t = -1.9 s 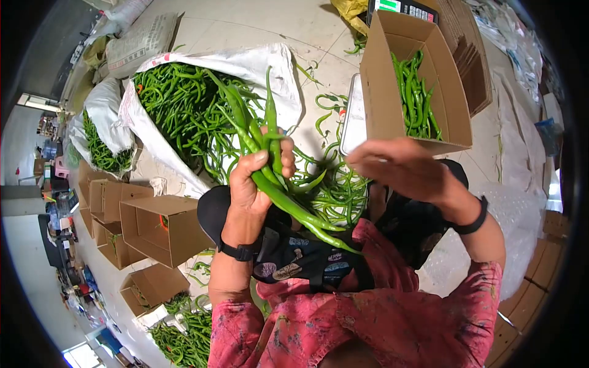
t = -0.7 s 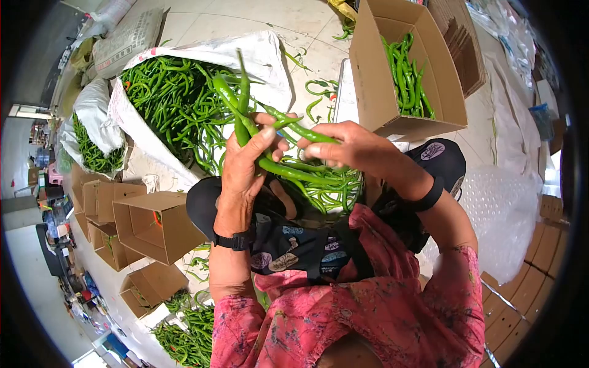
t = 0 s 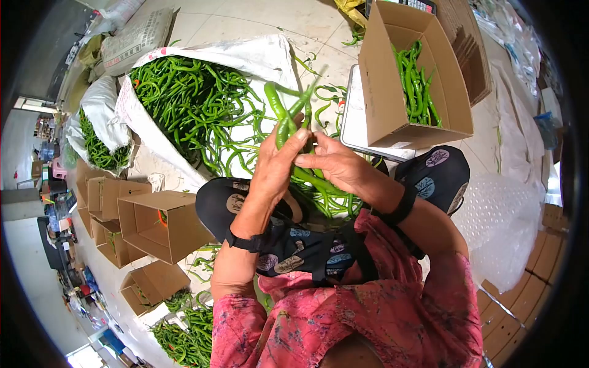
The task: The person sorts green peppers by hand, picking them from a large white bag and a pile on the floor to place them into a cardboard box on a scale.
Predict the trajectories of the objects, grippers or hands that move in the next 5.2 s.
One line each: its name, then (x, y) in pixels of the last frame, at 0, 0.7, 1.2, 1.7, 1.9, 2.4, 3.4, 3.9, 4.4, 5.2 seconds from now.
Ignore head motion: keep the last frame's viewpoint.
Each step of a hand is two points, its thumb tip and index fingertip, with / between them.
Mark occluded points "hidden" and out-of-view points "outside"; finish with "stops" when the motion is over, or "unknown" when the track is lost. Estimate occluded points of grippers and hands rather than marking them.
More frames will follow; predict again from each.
bunch of green peppers: (293, 147) (341, 128) (360, 130) (362, 159) (352, 159) (346, 154) (336, 115) (397, 68) (436, 62) hidden
short green pepper: hidden (205, 119) (152, 230) hidden hidden hidden hidden hidden hidden hidden
left hand: (300, 130)/(302, 119) (228, 129)/(246, 121) (123, 213)/(118, 205) (252, 120)/(257, 107) (343, 182)/(319, 149) (348, 176)/(330, 145) (327, 119)/(343, 93) (399, 66)/(399, 49) (432, 35)/(418, 34) (231, 210)/(230, 207)
right hand: (302, 156)/(293, 138) (331, 123)/(319, 113) (354, 132)/(336, 118) (357, 151)/(338, 144) (354, 137)/(341, 137) (365, 140)/(354, 122) (398, 159)/(372, 155) (429, 148)/(410, 132) (437, 166)/(425, 152) (380, 158)/(370, 160)

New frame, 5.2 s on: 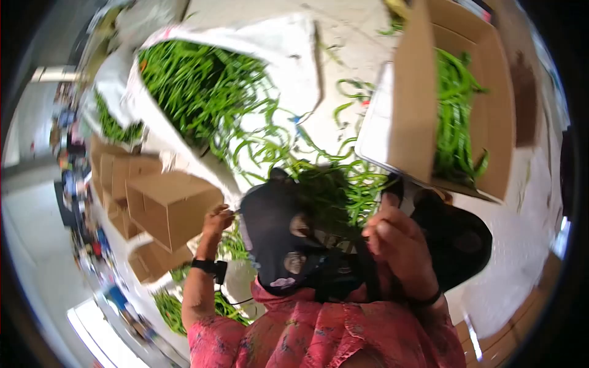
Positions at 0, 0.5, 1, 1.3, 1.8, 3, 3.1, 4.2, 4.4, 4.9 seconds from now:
bunch of green peppers: hidden hidden (250, 193) (253, 208) (245, 174) (272, 128) (269, 128) (236, 173) (235, 154) (250, 151)
left hand: (228, 210)/(229, 206) (247, 196)/(247, 194) (249, 192)/(248, 190) (249, 206)/(251, 202) (240, 168)/(238, 169) (273, 132)/(274, 120) (269, 134)/(270, 121) (241, 167)/(241, 168) (241, 152)/(237, 151) (258, 159)/(249, 152)
right hand: (378, 228)/(365, 225) (329, 197)/(324, 199) (320, 190)/(316, 190) (321, 189)/(317, 190) (322, 188)/(318, 189) (320, 153)/(324, 147) (319, 152)/(323, 147) (299, 158)/(306, 140) (280, 160)/(289, 146) (329, 167)/(332, 161)

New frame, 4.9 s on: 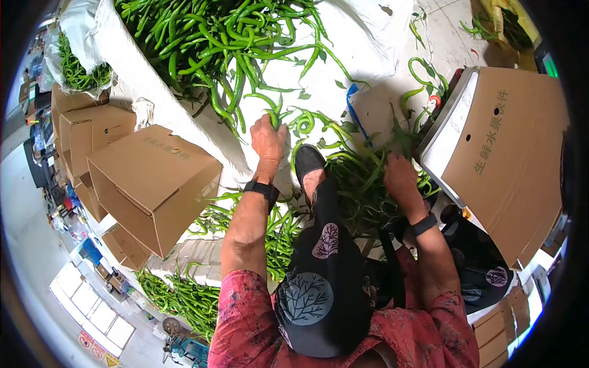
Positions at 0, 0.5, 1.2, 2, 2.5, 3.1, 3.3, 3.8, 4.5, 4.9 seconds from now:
bunch of green peppers: (274, 118) (308, 142) (226, 160) (436, 367) (425, 339) (429, 333) (430, 313) (433, 310) (436, 294) (434, 300)
curved green pepper: hidden hidden (409, 134) (496, 328) (481, 317) (478, 306) (455, 301) (479, 300) (451, 284) (467, 277)
left hand: (284, 130)/(272, 119) (301, 148)/(302, 135) (251, 174)/(245, 133) outside/(477, 322) (453, 345)/(476, 289) (453, 337)/(478, 289) (454, 314)/(468, 280) (452, 313)/(475, 269) (457, 300)/(473, 259) (452, 299)/(472, 264)
right hand: (386, 167)/(389, 159) (363, 150)/(364, 140) (419, 152)/(401, 149) (466, 349)/(468, 338) (470, 328)/(469, 317) (461, 320)/(459, 304) (430, 320)/(443, 301) (486, 304)/(473, 288) (436, 301)/(449, 271) (451, 292)/(454, 281)

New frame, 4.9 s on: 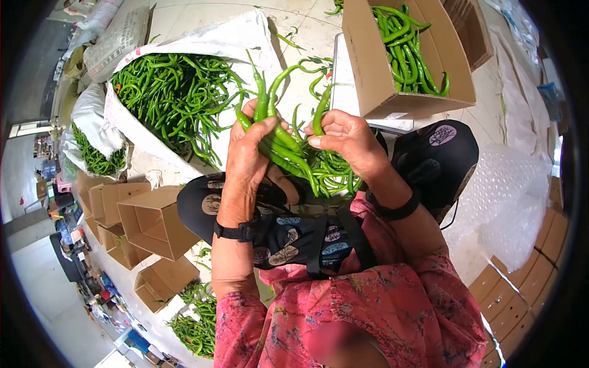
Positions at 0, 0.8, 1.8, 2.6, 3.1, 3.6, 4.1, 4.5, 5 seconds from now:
bunch of green peppers: (274, 136) (301, 135) (392, 66) (402, 36) hidden hidden hidden hidden hidden
left hand: (273, 122)/(274, 100) (310, 127)/(293, 102) (287, 117)/(290, 103) (213, 134)/(216, 129) (240, 173)/(241, 170) (183, 155)/(180, 156) (161, 131)/(140, 126) (160, 128)/(144, 118) (166, 128)/(155, 119)
right hand: (313, 137)/(313, 131) (292, 170)/(288, 141) (401, 78)/(371, 58) (404, 54)/(408, 57) (412, 92)/(396, 81) (320, 109)/(308, 96) (281, 135)/(277, 130) (271, 152)/(271, 146) (266, 160)/(265, 154)

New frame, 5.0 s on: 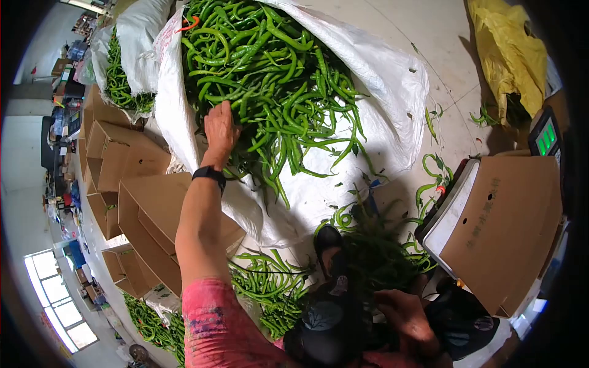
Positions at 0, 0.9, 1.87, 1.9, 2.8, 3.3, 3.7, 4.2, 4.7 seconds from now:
bunch of curly green peppers: (224, 109) (173, 215) (407, 351) (408, 351) (418, 367) (427, 355) (432, 352) outside (430, 356)
long curved green pepper: hidden (278, 255) (458, 336) (461, 337) hidden (514, 303) (507, 265) hidden hidden
hooked green pepper: hidden (147, 89) (425, 297) (428, 298) (454, 313) (462, 297) (462, 295) (464, 338) hidden
left hand: (236, 128)/(229, 108) (167, 199)/(192, 146) (426, 355)/(436, 300) (427, 355)/(437, 301) (441, 364)/(457, 318) (449, 351)/(461, 307) (452, 347)/(463, 305) outside/(465, 337) (450, 347)/(458, 318)
right hand: (381, 309)/(379, 295) (401, 329)/(402, 316) (485, 319)/(484, 301) (489, 320)/(488, 302) unknown

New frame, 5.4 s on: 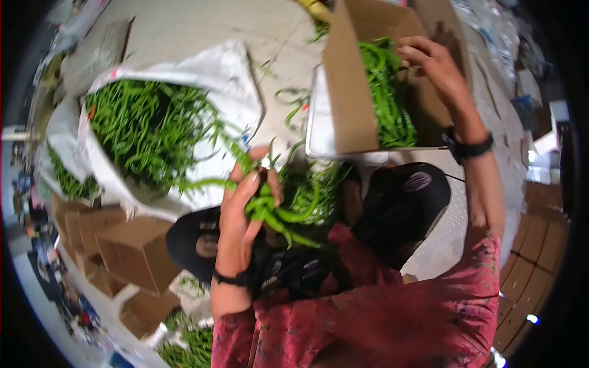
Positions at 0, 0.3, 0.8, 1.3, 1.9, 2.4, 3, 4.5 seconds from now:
bunch of curly green peppers: (261, 201) (251, 207) (254, 201) (271, 188) (300, 158) (312, 161) (316, 170) (343, 173)
pair of long green peppers: hidden hidden hidden hidden (231, 194) (249, 203) (90, 270) hidden
left hand: (252, 175)/(264, 151) (225, 176)/(252, 152) (228, 180)/(237, 154) (219, 174)/(235, 147) (270, 189)/(271, 176) (262, 191)/(269, 182) (89, 264)/(89, 260) (361, 136)/(314, 98)
right hand: (405, 51)/(399, 49) (306, 232)/(301, 208) (268, 221)/(258, 203) (269, 201)/(254, 185) (294, 174)/(281, 159) (311, 165)/(296, 154) (323, 169)/(291, 154) (355, 210)/(362, 179)

